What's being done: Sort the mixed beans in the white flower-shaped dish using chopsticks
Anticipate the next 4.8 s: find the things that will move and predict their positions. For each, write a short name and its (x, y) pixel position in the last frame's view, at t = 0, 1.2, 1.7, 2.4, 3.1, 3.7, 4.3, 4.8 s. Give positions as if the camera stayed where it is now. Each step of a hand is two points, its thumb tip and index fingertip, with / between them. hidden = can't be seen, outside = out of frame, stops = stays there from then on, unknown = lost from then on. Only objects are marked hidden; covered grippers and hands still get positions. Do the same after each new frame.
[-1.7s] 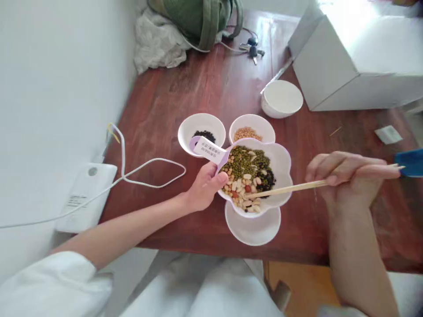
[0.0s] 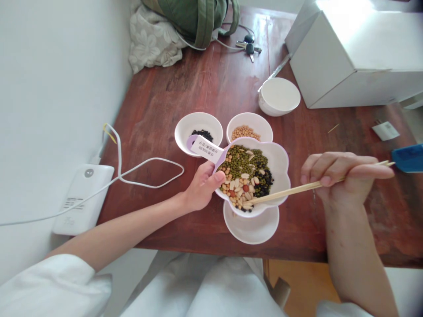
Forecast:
pair of wooden chopsticks: (319, 184) (305, 182) (316, 185) (321, 182) (304, 182) (313, 179) (309, 185) (320, 181)
right hand: (409, 171)/(323, 191) (363, 157)/(314, 181) (401, 160)/(328, 181) (399, 167)/(324, 186) (355, 154)/(310, 181) (393, 152)/(325, 181) (383, 168)/(316, 189) (404, 161)/(329, 185)

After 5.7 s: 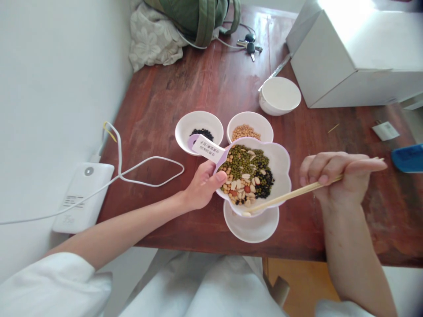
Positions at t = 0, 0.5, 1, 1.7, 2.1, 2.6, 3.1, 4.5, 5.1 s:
pair of wooden chopsticks: (316, 185) (318, 183) (325, 181) (318, 186) (329, 181) (321, 185) (319, 180) (327, 181) (319, 186)
left hand: (227, 171)/(243, 159) (226, 172)/(243, 160) (226, 172)/(241, 157) (227, 173)/(244, 158) (227, 172)/(244, 159) (218, 169)/(239, 163) stops
right hand: (397, 163)/(325, 187) (393, 162)/(323, 186) (404, 166)/(327, 185) (396, 167)/(322, 189) (413, 163)/(334, 183) (402, 167)/(326, 190) (410, 164)/(328, 185) outside/(333, 186) (404, 172)/(323, 189)

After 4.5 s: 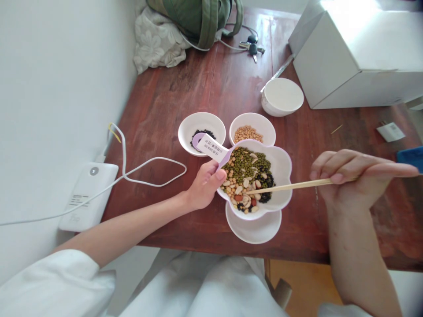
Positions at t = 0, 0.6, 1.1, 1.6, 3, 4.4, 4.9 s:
pair of wooden chopsticks: (328, 181) (320, 186) stops
right hand: outside/(334, 187) (405, 173)/(325, 190) (397, 173)/(323, 190) (395, 167)/(321, 187) (409, 174)/(327, 189) (415, 172)/(331, 189) (403, 168)/(330, 188)

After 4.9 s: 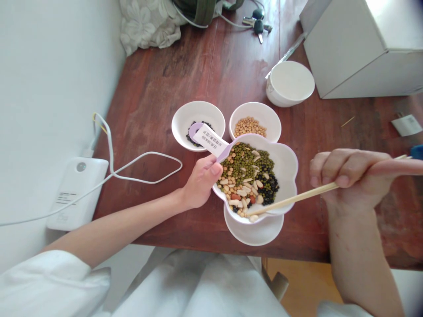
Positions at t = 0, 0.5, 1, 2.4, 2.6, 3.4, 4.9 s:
pair of wooden chopsticks: (330, 187) (330, 181) (328, 185) (332, 185) (331, 185) (346, 183) (320, 189)
left hand: (218, 162)/(246, 159) (219, 164)/(242, 160) (218, 163)/(240, 161) (219, 164)/(241, 160) (219, 164)/(241, 159) (220, 167)/(241, 162) (227, 175)/(245, 156)
right hand: outside/(340, 189) outside/(339, 186) outside/(333, 190) outside/(346, 191) outside/(345, 189) outside/(371, 183) outside/(327, 192)

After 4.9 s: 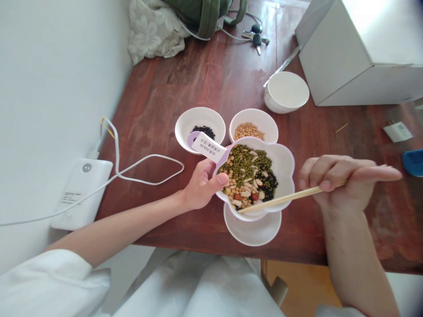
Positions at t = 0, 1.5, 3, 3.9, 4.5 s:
pair of wooden chopsticks: (315, 190) (326, 188) hidden (334, 182) (327, 188)
left hand: (228, 176)/(245, 159) (238, 187)/(245, 155) stops
right hand: (404, 179)/(321, 194) (416, 172)/(338, 193) unknown

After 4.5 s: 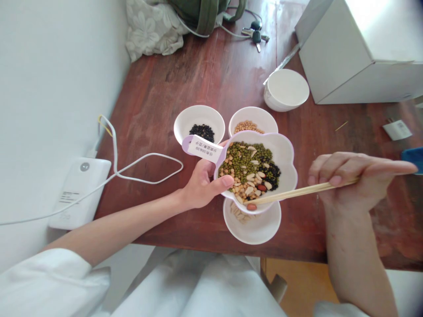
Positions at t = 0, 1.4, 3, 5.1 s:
left hand: (237, 187)/(245, 155) (237, 187)/(245, 157) (237, 184)/(243, 164) (236, 178)/(237, 161)
right hand: outside/(335, 191) outside/(353, 186) (413, 165)/(329, 187) unknown

